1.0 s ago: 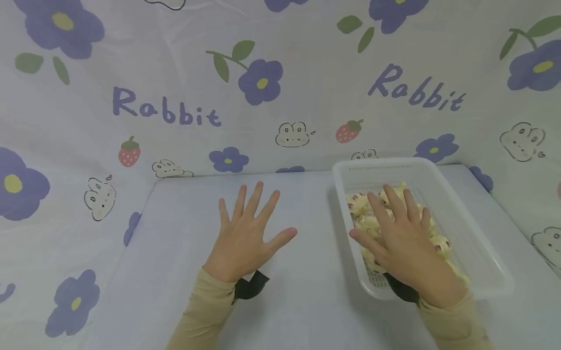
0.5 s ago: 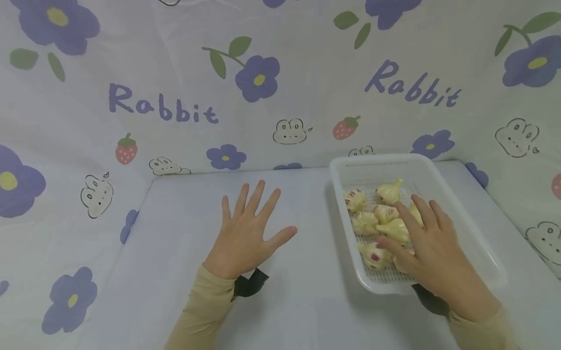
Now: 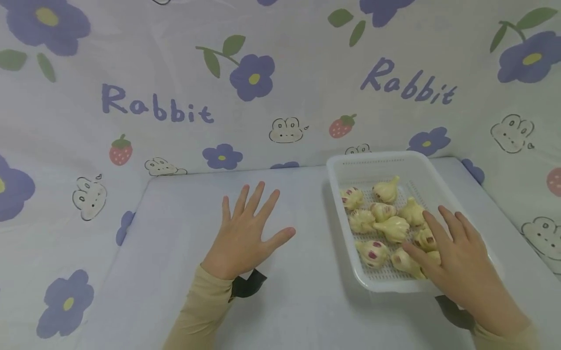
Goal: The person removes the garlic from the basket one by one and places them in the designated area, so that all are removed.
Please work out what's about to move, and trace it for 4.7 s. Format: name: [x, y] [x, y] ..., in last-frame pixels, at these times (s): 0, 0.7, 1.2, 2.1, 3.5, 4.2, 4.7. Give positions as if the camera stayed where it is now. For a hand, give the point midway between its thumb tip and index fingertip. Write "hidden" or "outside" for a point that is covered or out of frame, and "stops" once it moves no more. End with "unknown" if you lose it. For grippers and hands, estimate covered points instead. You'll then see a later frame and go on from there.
right hand: [409, 224] [430, 238] [434, 241] [433, 244] [428, 238] stops

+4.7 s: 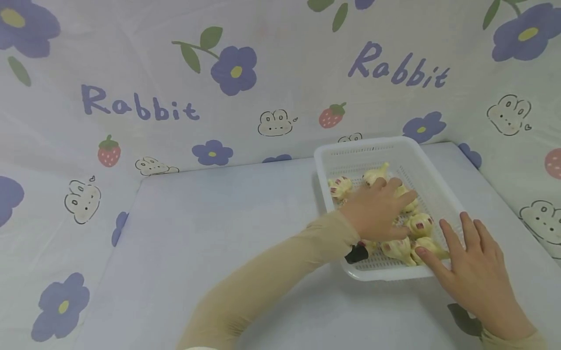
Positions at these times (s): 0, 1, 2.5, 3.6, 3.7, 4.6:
white garlic bulb with purple marks: hidden hidden hidden [387, 218] [387, 216] [376, 200]
left hand: [405, 209] [399, 213] [393, 224] [394, 218] [395, 216] [376, 199]

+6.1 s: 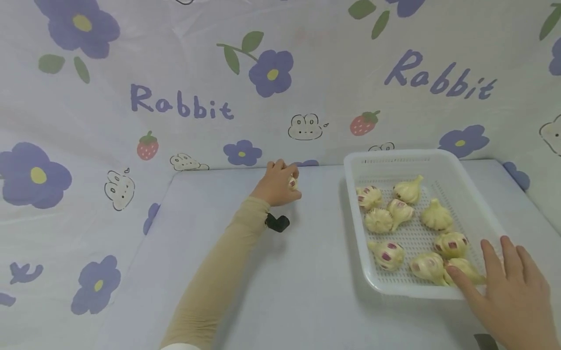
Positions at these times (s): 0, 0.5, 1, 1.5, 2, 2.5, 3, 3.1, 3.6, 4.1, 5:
white garlic bulb with purple marks: [291, 183] [272, 185] [268, 187] [268, 186] [267, 187] [267, 187] [266, 187] [267, 186] hidden hidden [264, 190]
left hand: [300, 185] [284, 188] [279, 189] [280, 188] [279, 188] [280, 187] [279, 185] [279, 184] [282, 181] [308, 173] [381, 198]

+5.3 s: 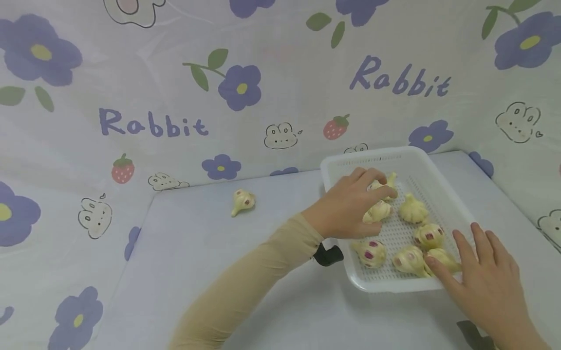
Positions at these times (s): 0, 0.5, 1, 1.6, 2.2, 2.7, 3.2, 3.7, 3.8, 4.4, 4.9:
white garlic bulb with faint pink marks: [409, 261] [409, 261] [409, 261] [409, 261] [409, 261] [414, 264] [415, 264] [416, 263] [416, 262] [417, 245] [408, 227]
left hand: [382, 206] [411, 219] [417, 232] [416, 248] [417, 259] [412, 259] [411, 260] [413, 255] [414, 256] [412, 240] [409, 226]

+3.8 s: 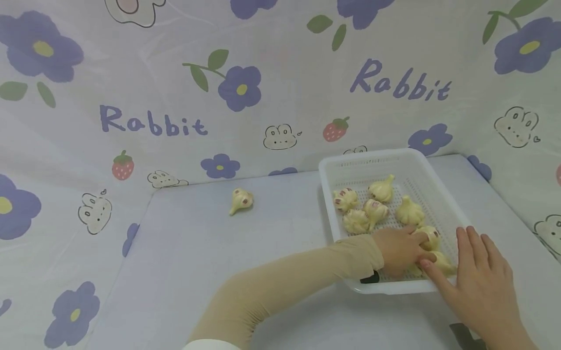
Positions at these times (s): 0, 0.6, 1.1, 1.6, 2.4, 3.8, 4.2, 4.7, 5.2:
white garlic bulb with faint pink marks: [412, 265] [413, 249] [404, 232] [379, 216] [325, 204] [288, 198] [283, 198] [280, 198] [279, 199]
left hand: [410, 260] [409, 244] [405, 230] [379, 215] [330, 203] [296, 199] [292, 198] [289, 198] [287, 199]

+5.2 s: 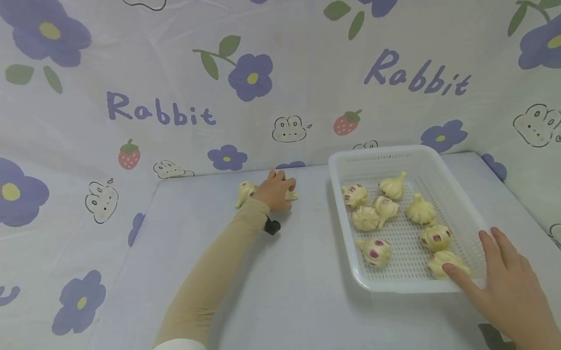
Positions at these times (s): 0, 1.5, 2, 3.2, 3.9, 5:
left hand: [294, 195] [301, 192] [311, 198] [379, 221] [412, 226] [437, 239]

